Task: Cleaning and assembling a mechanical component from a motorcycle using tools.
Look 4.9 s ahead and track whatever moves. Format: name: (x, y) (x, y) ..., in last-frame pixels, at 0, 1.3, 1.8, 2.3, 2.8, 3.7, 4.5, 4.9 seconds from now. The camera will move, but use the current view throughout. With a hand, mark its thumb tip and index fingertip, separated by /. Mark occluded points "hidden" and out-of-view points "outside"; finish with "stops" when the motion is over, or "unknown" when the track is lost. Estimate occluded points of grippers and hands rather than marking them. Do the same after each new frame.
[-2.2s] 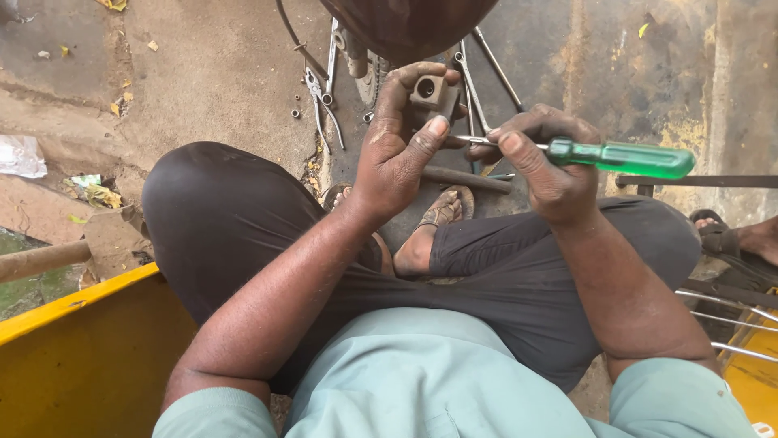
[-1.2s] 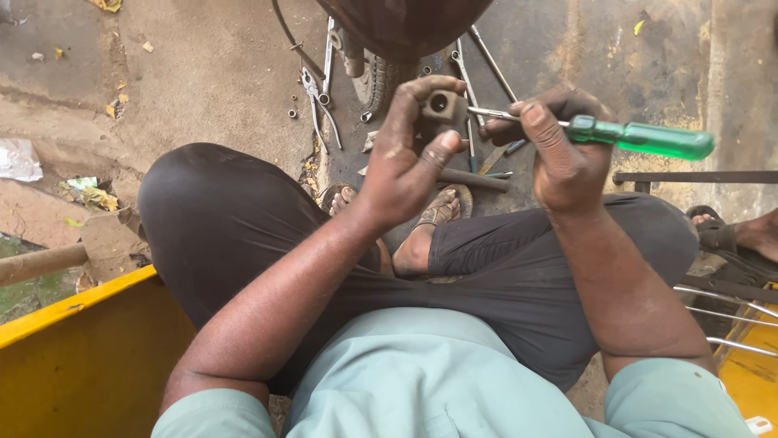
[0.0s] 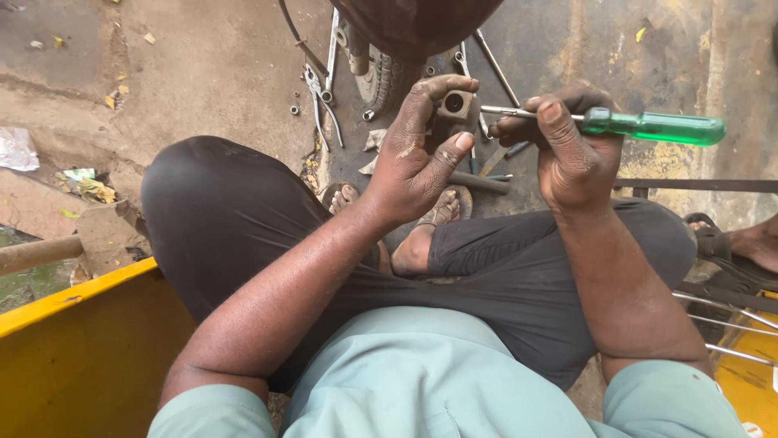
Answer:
green-handled screwdriver: (604, 122) (622, 133) (594, 131) (598, 116) (599, 125) (603, 150) (611, 141) (608, 128)
left hand: (472, 138)/(466, 86) (479, 138)/(479, 90) (462, 127)/(458, 82) (460, 127)/(456, 79) (474, 135)/(468, 88) (449, 111)/(460, 75) (451, 112)/(455, 74) (473, 135)/(467, 84)
right hand: (553, 106)/(545, 106) (566, 114)/(556, 117) (556, 106)/(540, 114) (545, 103)/(539, 106) (558, 109)/(545, 113) (557, 126)/(541, 137) (547, 121)/(541, 127) (560, 107)/(550, 119)

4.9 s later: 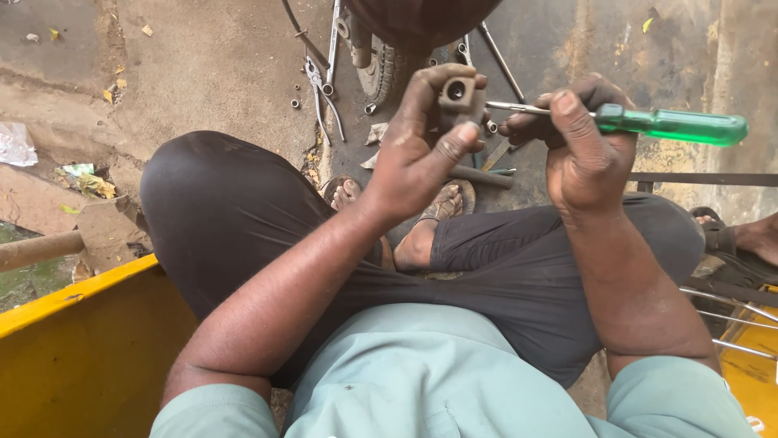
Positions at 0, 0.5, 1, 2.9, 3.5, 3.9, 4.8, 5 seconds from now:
green-handled screwdriver: (615, 118) (607, 157) (608, 141) (546, 208) (427, 212) (431, 204) (430, 131) (417, 121)
round metal speedometer drive housing: (461, 102) (458, 101) (457, 106) (342, 69) (320, 57) (324, 81) (374, 138) (376, 142)
grey cable with wire guide: (300, 33) (300, 33) (300, 33) (300, 33) hidden hidden (373, 87) (370, 94)
left hand: (475, 127)/(469, 74) (470, 122)/(467, 71) (449, 111)/(455, 68) (299, 41)/(322, 31) (276, 11)/(292, 29) (321, 50)/(322, 59) (388, 102)/(387, 95) (384, 101)/(385, 86)
right hand: (565, 97)/(555, 110) (547, 137)/(540, 143) (541, 119)/(536, 119) (459, 202)/(434, 126) (441, 209)/(422, 198) (444, 201)/(430, 192) (413, 151)/(416, 136) (408, 139)/(400, 138)

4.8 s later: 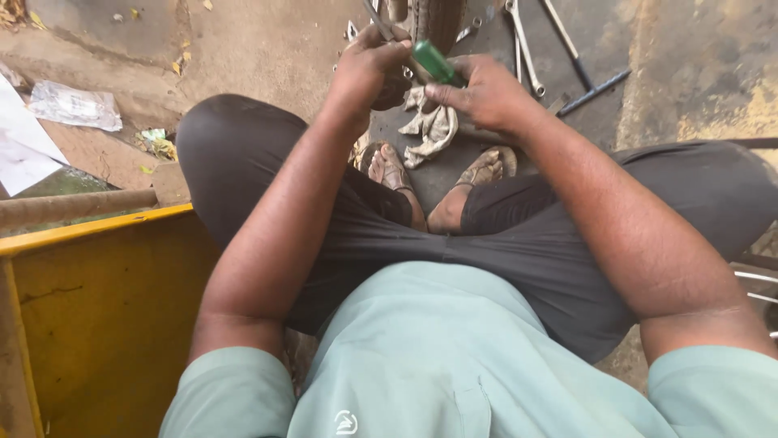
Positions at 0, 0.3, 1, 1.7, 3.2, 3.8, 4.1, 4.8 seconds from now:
green-handled screwdriver: (445, 73) (427, 59) (432, 59) (431, 62) (373, 60) (380, 56) (385, 53) (394, 40)
round metal speedometer drive housing: (391, 88) (391, 89) (423, 132) (427, 140) (383, 131) (383, 122) (395, 119) (406, 114)
grey cable with wire guide: (382, 26) (376, 30) (384, 33) (389, 34) (341, 51) (348, 47) (351, 44) (356, 40)
left hand: (404, 47)/(404, 41) (395, 42)/(400, 29) (424, 127)/(412, 71) (420, 130)/(405, 65) (332, 84)/(358, 89) (343, 95)/(377, 95) (418, 115)/(380, 87) (444, 124)/(377, 86)
right hand: (427, 94)/(432, 82) (416, 77)/(413, 81) (419, 84)/(408, 79) (418, 85)/(402, 74) (357, 99)/(354, 76) (360, 84)/(353, 59) (370, 80)/(355, 59) (364, 59)/(362, 47)

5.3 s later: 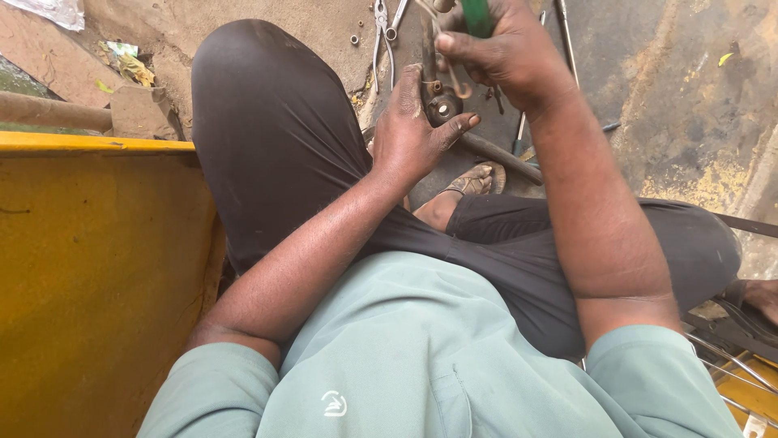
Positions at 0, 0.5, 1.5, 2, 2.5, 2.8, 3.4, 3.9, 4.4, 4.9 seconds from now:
green-handled screwdriver: (478, 24) (473, 21) (517, 73) (527, 85) (494, 98) (480, 109) (559, 58) (527, 63) (515, 74) (540, 57)
round metal speedometer drive housing: (442, 105) (454, 99) (465, 112) (508, 107) (509, 94) (501, 90) (495, 103) (486, 105) (482, 109) (487, 104)
grey cable with wire guide: (429, 30) (433, 45) (455, 45) (467, 45) (457, 9) (451, 6) (454, 6) (444, 0) stops
left hand: (479, 122)/(432, 76) (449, 88)/(424, 61) (434, 63)/(448, 61) (490, 60)/(477, 71) (499, 63)/(473, 83) (493, 58)/(471, 77) (489, 62)/(468, 89) (482, 59)/(465, 80) (476, 62)/(459, 85) (477, 65)/(463, 89)
right hand: (440, 37)/(442, 31) (427, 24)/(438, 24) unknown

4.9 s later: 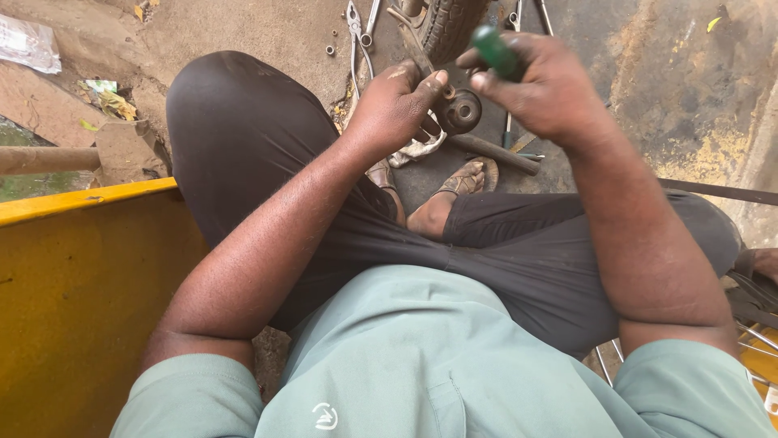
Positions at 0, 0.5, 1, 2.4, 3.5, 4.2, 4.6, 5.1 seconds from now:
green-handled screwdriver: (502, 58) (495, 72) (481, 92) (548, 16) (584, 52) (573, 64) (533, 61) (509, 66)
round metal speedometer drive housing: (458, 109) (455, 113) (451, 117) (460, 116) (461, 117) (452, 121) (440, 117) (433, 116)
grey cable with wire guide: (399, 17) (400, 18) (400, 20) (404, 20) (403, 23) (392, 23) (373, 30) (375, 33)
left hand: (442, 73)/(433, 96) (445, 74)/(429, 99) (444, 76)/(426, 101) (451, 80)/(440, 100) (446, 79)/(433, 102) (440, 84)/(425, 94) (438, 80)/(423, 99) (426, 81)/(414, 97)
right hand: (472, 83)/(469, 69) (466, 90)/(462, 78) (466, 99)/(465, 81) (531, 43)/(535, 19) (584, 54)/(621, 21) (559, 57)/outside (535, 58)/outside (525, 61)/outside

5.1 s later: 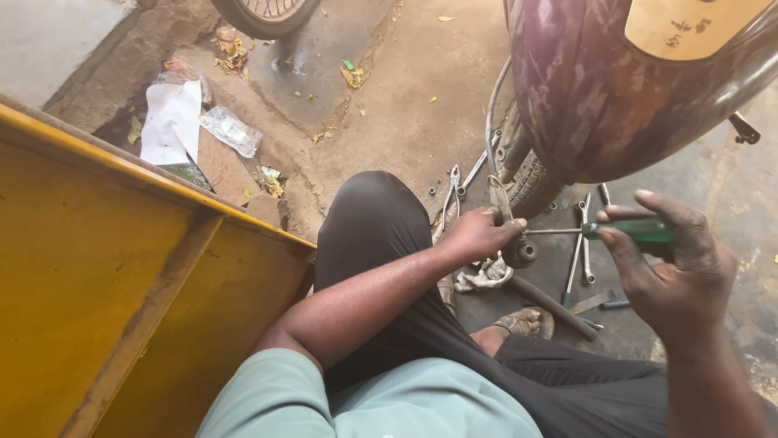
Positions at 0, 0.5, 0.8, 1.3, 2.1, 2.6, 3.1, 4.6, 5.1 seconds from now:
green-handled screwdriver: (596, 231) (612, 244) (629, 237) (638, 249) (624, 251) (640, 252) (635, 250) (626, 253) (620, 246)
left hand: (524, 223)/(508, 232) (529, 229)/(508, 239) (531, 228)/(517, 238) (524, 231)/(508, 240) (525, 232)/(506, 242) (523, 232)/(504, 242) (524, 231)/(509, 240) (516, 229)/(498, 236) (512, 232)/(494, 240)
right hand: (609, 232)/(640, 197) (617, 242)/(651, 213) (613, 241)/(688, 202) (622, 260)/(667, 224) (607, 266)/(652, 230) (607, 251)/(681, 216) (618, 254)/(675, 226) (602, 263)/(652, 218) (591, 256)/(639, 209)

